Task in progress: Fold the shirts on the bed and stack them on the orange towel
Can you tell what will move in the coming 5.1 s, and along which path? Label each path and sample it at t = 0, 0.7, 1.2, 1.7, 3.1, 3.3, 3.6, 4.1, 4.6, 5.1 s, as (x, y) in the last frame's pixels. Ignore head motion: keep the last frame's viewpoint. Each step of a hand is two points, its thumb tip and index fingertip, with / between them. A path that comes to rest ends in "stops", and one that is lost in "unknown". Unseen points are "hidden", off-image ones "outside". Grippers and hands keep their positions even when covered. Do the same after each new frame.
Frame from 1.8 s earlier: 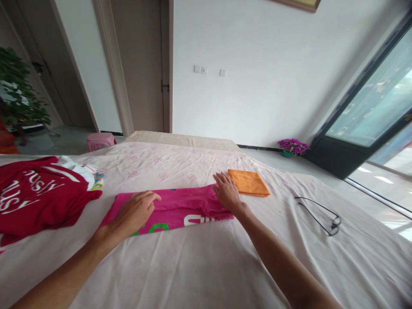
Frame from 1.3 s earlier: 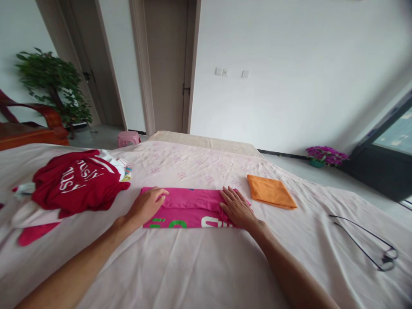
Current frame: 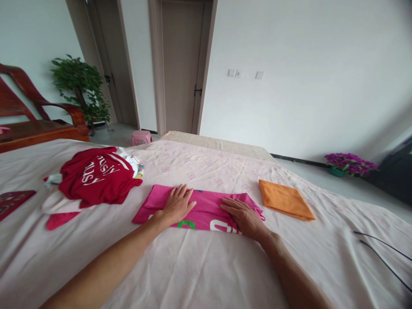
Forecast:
pink printed shirt: (200, 209) (200, 209) (200, 209) (199, 209) (225, 213) (224, 212) (224, 213) (221, 212) (227, 210) (246, 216)
left hand: (195, 201)/(193, 189) (160, 196)/(156, 184) (157, 199)/(145, 194) (160, 199)/(155, 198) unknown
right hand: (231, 213)/(220, 206) (231, 206)/(226, 195) (228, 213)/(225, 199) (229, 213)/(226, 199) (229, 212)/(226, 199) (229, 212)/(226, 200) (231, 209)/(227, 196) (225, 217)/(221, 202) (228, 216)/(219, 210) (251, 189)/(235, 193)

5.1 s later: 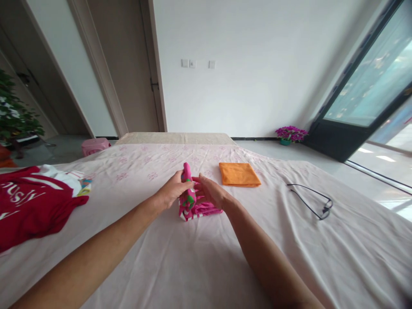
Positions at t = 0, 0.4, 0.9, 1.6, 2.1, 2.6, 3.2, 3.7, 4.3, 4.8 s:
pink printed shirt: (195, 199) (203, 195) (210, 191) (205, 197) (204, 197) (204, 197) (205, 197) (205, 197) (204, 198) (221, 168)
left hand: (196, 184)/(192, 175) (192, 177)/(192, 169) (200, 212)/(207, 192) (202, 196)/(197, 185) (182, 209)/(181, 193) (158, 220)/(163, 206) stops
right hand: (199, 173)/(188, 181) (205, 187)/(202, 183) (217, 189)/(215, 186) (204, 190)/(205, 180) (210, 189)/(209, 179) (196, 198)/(193, 188) (212, 196)/(218, 198) (212, 193)/(215, 194) (211, 192)/(210, 192) (231, 160)/(229, 160)

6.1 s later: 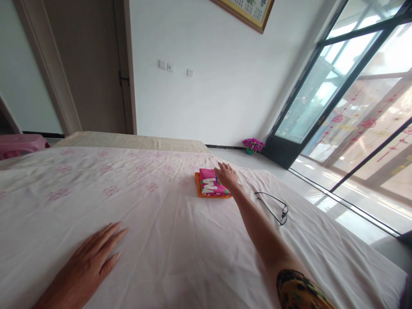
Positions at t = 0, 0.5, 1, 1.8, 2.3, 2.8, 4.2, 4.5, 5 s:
red T-shirt with white lettering: hidden hidden hidden hidden outside outside (74, 258) (70, 260) (76, 253)
right hand: (217, 169)/(219, 164) (203, 183)/(201, 177) (204, 180)/(204, 174) (158, 226)/(158, 212) (160, 225)/(159, 213) (161, 225)/(159, 212) (175, 218)/(169, 206) (174, 218)/(167, 208) (149, 229)/(148, 222)

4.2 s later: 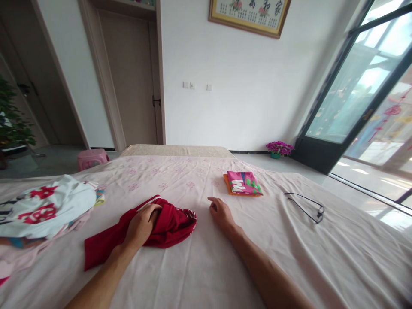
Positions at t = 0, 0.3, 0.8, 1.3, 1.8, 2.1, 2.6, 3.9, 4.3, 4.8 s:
red T-shirt with white lettering: (154, 226) (153, 226) (151, 226) (169, 196) (172, 223) (170, 225) (160, 214) (168, 189) (165, 211) (166, 201)
left hand: (155, 211)/(161, 208) (155, 211)/(161, 208) (136, 212)/(134, 211) (116, 182)/(117, 180) (135, 219)/(135, 221) (128, 227)/(132, 224) (126, 187)/(125, 189) (128, 148)/(125, 143) (153, 224)/(149, 227) (125, 237)/(135, 231)
right hand: (214, 208)/(208, 199) (213, 208)/(207, 201) (199, 212)/(195, 209) (206, 192)/(204, 193) (200, 194)/(196, 193) (188, 205)/(183, 201) (199, 181)/(198, 176) (219, 144)/(221, 145) (206, 210)/(204, 207) (218, 200)/(215, 200)

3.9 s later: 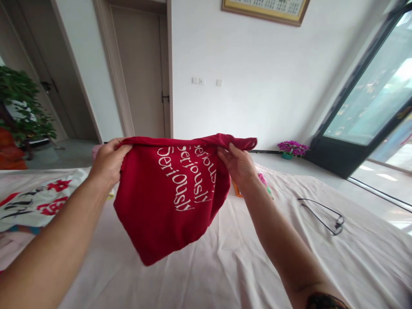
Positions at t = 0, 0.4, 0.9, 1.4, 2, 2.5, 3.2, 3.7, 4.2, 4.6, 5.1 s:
red T-shirt with white lettering: (174, 191) (170, 211) (172, 201) (171, 207) (178, 162) (174, 190) (172, 207) stops
left hand: (136, 146)/(133, 141) (158, 224)/(155, 226) (132, 234)/(141, 228) (125, 185)/(122, 183) (127, 164)/(124, 164) (136, 200)/(132, 197) (113, 248)/(120, 241) (157, 201)/(155, 195) (154, 206)/(150, 197) (154, 207)/(150, 197) (148, 207)/(143, 197)
right hand: (229, 145)/(231, 146) (212, 213)/(211, 209) (225, 203)/(222, 203) (221, 173)/(222, 173) (232, 166)/(229, 170) (223, 216)/(215, 211) (240, 243)/(232, 244) (214, 192)/(218, 193) (225, 192)/(226, 194) (213, 198)/(210, 191) (219, 198)/(216, 190)

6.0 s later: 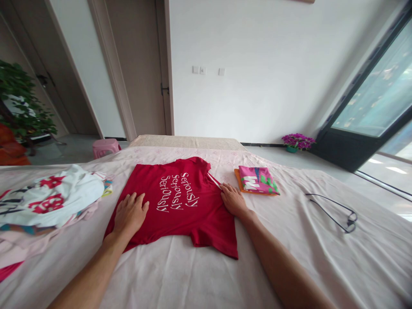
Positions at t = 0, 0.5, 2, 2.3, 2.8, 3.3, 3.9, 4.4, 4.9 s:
left hand: (146, 203)/(142, 194) (142, 202)/(143, 194) (142, 201)/(143, 193) (148, 202)/(144, 206) (145, 203)/(142, 210) (142, 201)/(142, 208) (141, 202)/(144, 207) (140, 202)/(144, 205) (134, 206)/(145, 200)

